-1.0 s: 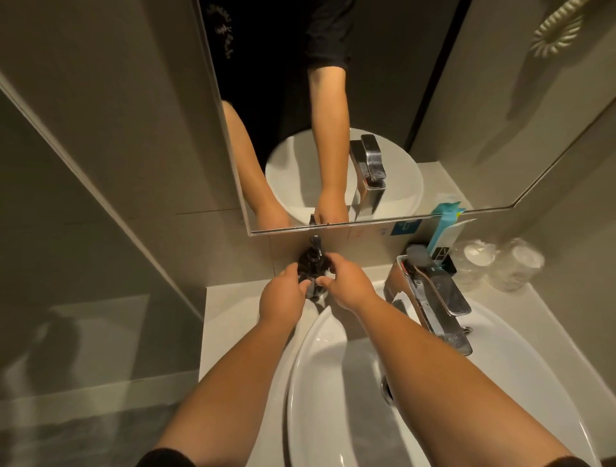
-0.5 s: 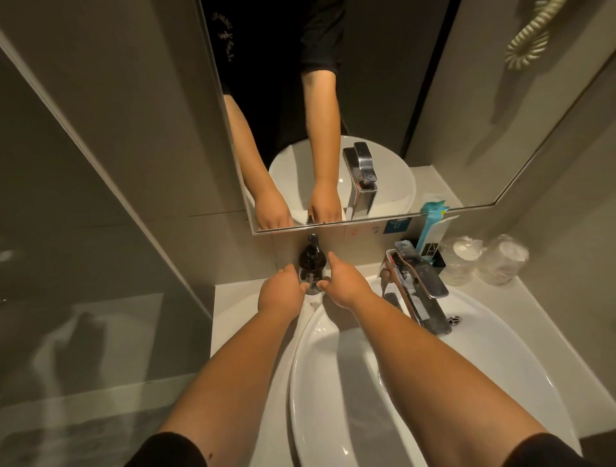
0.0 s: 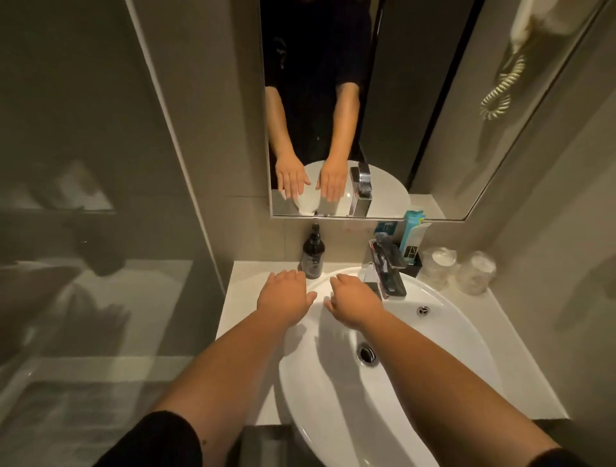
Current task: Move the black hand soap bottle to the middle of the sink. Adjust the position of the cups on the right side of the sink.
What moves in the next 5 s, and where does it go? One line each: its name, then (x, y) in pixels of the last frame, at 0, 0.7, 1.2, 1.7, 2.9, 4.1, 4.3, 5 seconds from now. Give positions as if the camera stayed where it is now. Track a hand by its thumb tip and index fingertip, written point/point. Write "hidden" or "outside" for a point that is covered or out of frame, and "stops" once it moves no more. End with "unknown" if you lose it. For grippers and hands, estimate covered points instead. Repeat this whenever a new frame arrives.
plastic-wrapped clear cup: (439, 267) (439, 267) (439, 267) (439, 267) (445, 265) (461, 250) stops
left hand: (314, 290)/(300, 279) (414, 430)/(377, 398) (444, 452)/(409, 415) (485, 413)/(455, 382) (429, 307)/(418, 289) stops
right hand: (326, 298)/(334, 287) (423, 429)/(420, 390) (466, 442)/(469, 392) (512, 415)/(519, 377) (447, 268)/(434, 253) (477, 276)/(471, 258) (476, 272)/(466, 260) (484, 269)/(463, 253)

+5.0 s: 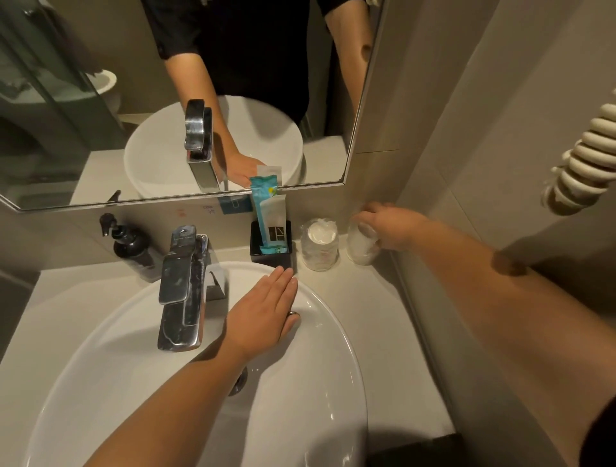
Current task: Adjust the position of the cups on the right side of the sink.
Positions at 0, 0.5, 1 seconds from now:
right hand: (380, 243)/(357, 222) (286, 256)/(284, 249) (294, 252)/(292, 249)

